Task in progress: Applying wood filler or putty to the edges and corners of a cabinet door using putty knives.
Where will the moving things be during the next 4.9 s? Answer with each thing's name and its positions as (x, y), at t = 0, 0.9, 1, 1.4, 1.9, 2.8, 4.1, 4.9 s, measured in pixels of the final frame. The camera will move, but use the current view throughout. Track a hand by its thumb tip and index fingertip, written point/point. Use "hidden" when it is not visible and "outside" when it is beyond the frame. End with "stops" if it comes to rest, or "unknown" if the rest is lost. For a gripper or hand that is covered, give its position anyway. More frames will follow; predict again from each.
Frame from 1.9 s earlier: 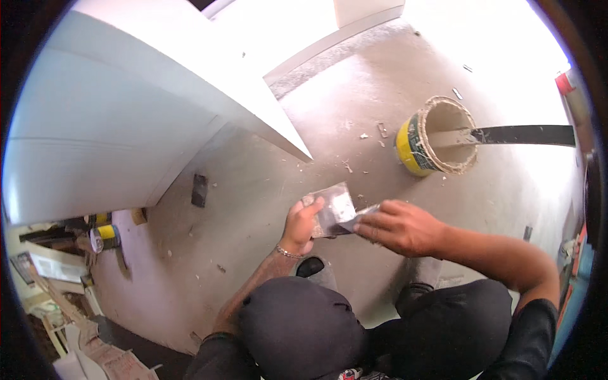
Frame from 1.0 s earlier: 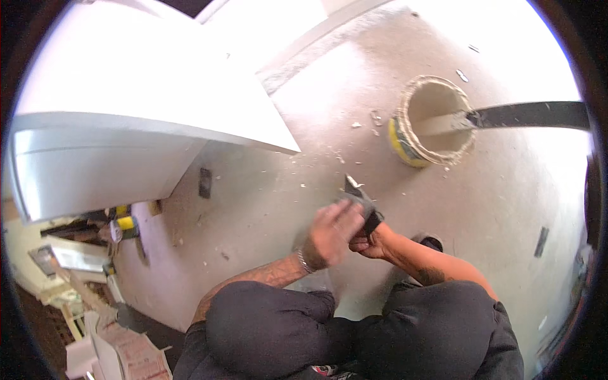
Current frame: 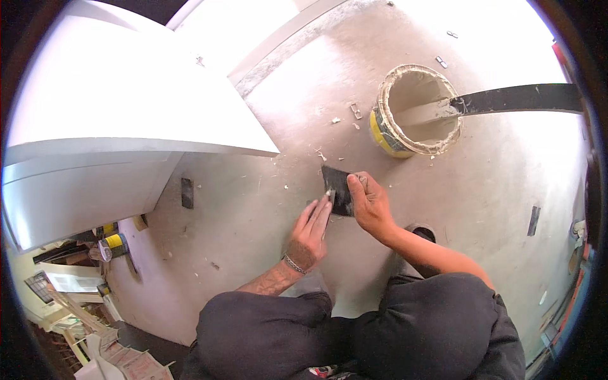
steel putty knife with wooden grip: (328, 207) (309, 210) (301, 198) (322, 189) (330, 198) (331, 186) (307, 185) (321, 156)
dark steel putty knife: (341, 191) (347, 195) (332, 216) (325, 196) (342, 189) (337, 189) (371, 176) (416, 199)
left hand: (322, 219)/(327, 197) (298, 200)/(305, 199) (297, 203)/(303, 202) (330, 205)/(331, 187) (335, 200)/(334, 191) (339, 208)/(341, 203) (295, 192)/(297, 194) (315, 140)/(331, 151)
right hand: (352, 177)/(351, 182) (356, 213)/(346, 188) (345, 226)/(329, 201) (339, 216)/(328, 190) (344, 193)/(335, 179) (341, 196)/(335, 183) (372, 188)/(374, 185) (429, 182)/(405, 174)

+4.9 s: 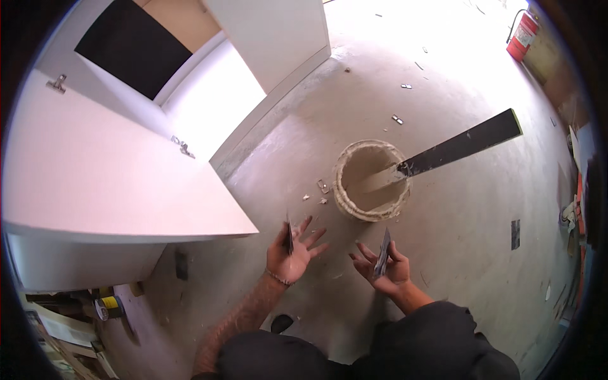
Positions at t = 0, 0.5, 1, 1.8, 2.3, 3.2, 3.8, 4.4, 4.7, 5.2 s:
steel putty knife with wooden grip: (289, 234) (337, 147) (212, 41) (299, 2) (406, 18) (398, 90) (401, 102) (433, 112) (431, 92) (452, 100)
dark steel putty knife: (383, 255) (422, 193) (447, 178) (514, 191) (469, 152) (420, 105) (482, 141) (491, 110) (496, 116) (511, 112)
yellow and green putty bucket: (371, 180) (392, 128) (397, 64) (397, 64) (397, 64) (396, 66) (447, 86) (471, 87) stops
long black stirring stick: (442, 154) (458, 95) (440, 43) (440, 43) (440, 43) (450, 50) (493, 86) (493, 62) (497, 63) (518, 69)
pale cabinet door with bare wood edge: (275, 38) (275, 38) outside outside outside outside outside stops
left hand: (283, 221)/(297, 229) (334, 142)/(348, 147) (195, 33)/(203, 33) outside (377, 9)/(368, 7) (380, 72)/(374, 68) (390, 81)/(394, 90) (433, 105)/(431, 107) (428, 84)/(433, 90) (447, 91)/(450, 96)
right hand: (392, 237)/(369, 234) (428, 170)/(413, 164) (454, 169)/(443, 162) (525, 190)/(520, 190) (481, 142)/(479, 135) (414, 72)/(418, 90) (464, 105)/(470, 113) (481, 74)/(476, 72) (485, 78)/(482, 76) (504, 75)/(503, 74)

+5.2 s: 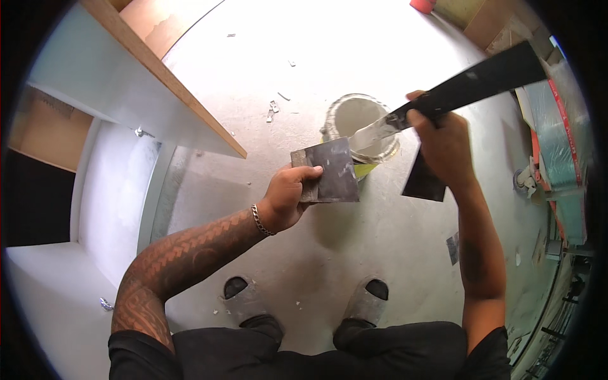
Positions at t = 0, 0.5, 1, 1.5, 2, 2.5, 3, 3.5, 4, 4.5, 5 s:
steel putty knife with wooden grip: (327, 172) (341, 145) (334, 141) (299, 123) (281, 111) (249, 164) (123, 177) (53, 189) hidden hidden hidden
dark steel putty knife: (426, 178) (567, 248) (541, 249) (412, 213) (345, 206) (432, 101) (252, 169) (82, 143) hidden hidden hidden
long black stirring stick: (445, 98) (508, 127) (479, 136) hidden hidden hidden hidden hidden hidden hidden hidden
left hand: (315, 166)/(325, 162) (336, 129)/(343, 133) (330, 130)/(334, 136) (289, 137)/(299, 111) (263, 154)/(284, 115) (253, 176)/(269, 144) (91, 163)/(134, 131) (20, 175)/(49, 121) unknown

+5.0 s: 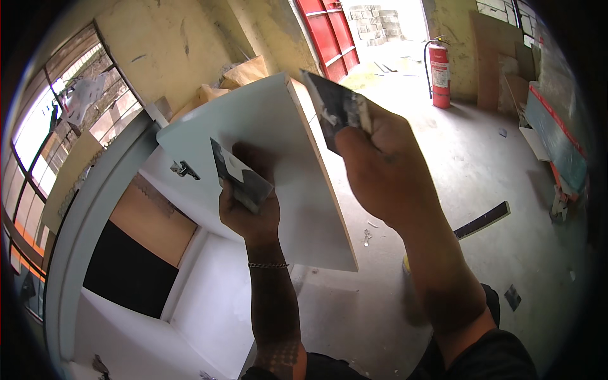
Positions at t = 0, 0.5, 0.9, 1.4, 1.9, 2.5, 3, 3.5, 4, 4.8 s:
steel putty knife with wooden grip: (240, 177) (238, 178) (241, 177) (240, 177) (238, 177) (238, 178) (238, 177) (243, 176) (313, 225) (268, 222)
dark steel putty knife: (337, 109) (324, 124) (321, 110) (323, 104) (319, 137) (337, 142) (318, 115) (323, 102) (354, 210) (323, 124)
right hand: (345, 131)/(331, 134) (346, 131)/(327, 123) (333, 127)/(317, 118) (338, 126)/(319, 122) (333, 150)/(312, 111) (343, 156)/(325, 143) (334, 122)/(325, 134) (352, 109)/(330, 104) (373, 253)/(356, 229) (317, 110)/(323, 114)

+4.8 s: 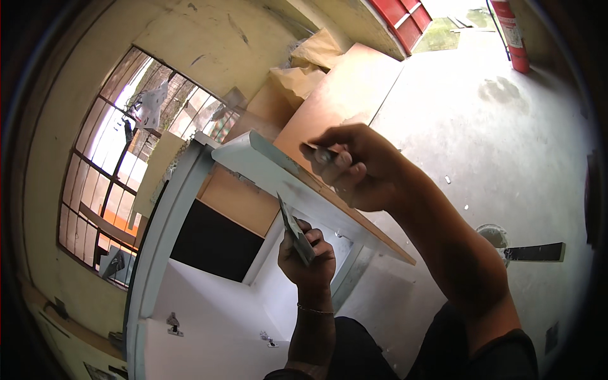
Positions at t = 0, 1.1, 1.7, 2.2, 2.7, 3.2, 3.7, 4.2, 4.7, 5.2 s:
steel putty knife with wooden grip: (295, 232) (252, 233) (263, 194) stops
dark steel putty knife: (321, 153) (366, 219) (304, 208) (325, 201) (337, 198) (342, 196) (344, 225) (330, 203) (353, 233) (352, 217)
pale cabinet door with bare wood edge: (295, 190) (295, 190) (282, 175) (282, 177) stops
left hand: (285, 230)/(289, 216) (234, 231)/(242, 208) (250, 194)/(257, 164) (250, 194)/(255, 165) (251, 195)/(255, 165) (252, 196)/(257, 166) (251, 195)/(256, 165) (250, 195)/(255, 165) (251, 194)/(255, 168) (251, 194)/(253, 170)
right hand: (317, 137)/(317, 145) (395, 240)/(366, 220) (325, 237)/(307, 190) (329, 219)/(313, 181) (340, 220)/(335, 184) (346, 219)/(337, 183) (351, 241)/(336, 201) (333, 223)/(316, 185) (361, 243)/(349, 207) (357, 235)/(345, 201)

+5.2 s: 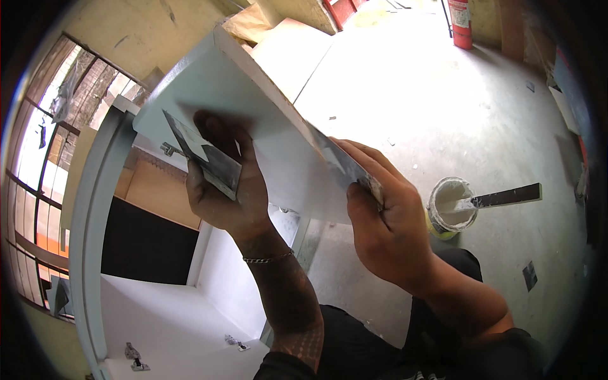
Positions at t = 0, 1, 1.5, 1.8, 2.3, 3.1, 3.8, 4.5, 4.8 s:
steel putty knife with wooden grip: (203, 156) (203, 155) (205, 154) (205, 156) (208, 156) (216, 148) (204, 152) (201, 154) (197, 156)
dark steel putty knife: (344, 164) (346, 165) (348, 181) (339, 165) (332, 203) (358, 165) (360, 194) (338, 181) (364, 222)
pale cabinet door with bare wood edge: (242, 123) (243, 123) (247, 122) (243, 124) (244, 123) (255, 130) (249, 126) (245, 126) (243, 126)
left hand: (188, 160)/(190, 125) (188, 159)/(190, 125) (190, 160)/(190, 126) (189, 160)/(191, 122) (192, 161)/(195, 121) (192, 158)/(197, 114) (187, 161)/(191, 121) (187, 158)/(191, 125) (186, 161)/(189, 119)
right hand: (355, 187)/(332, 144) (360, 191)/(341, 142) (356, 200)/(344, 160) (346, 191)/(325, 141) (347, 209)/(323, 159) (369, 185)/(352, 141) (366, 212)/(354, 175) (345, 213)/(341, 164) (362, 231)/(358, 191)

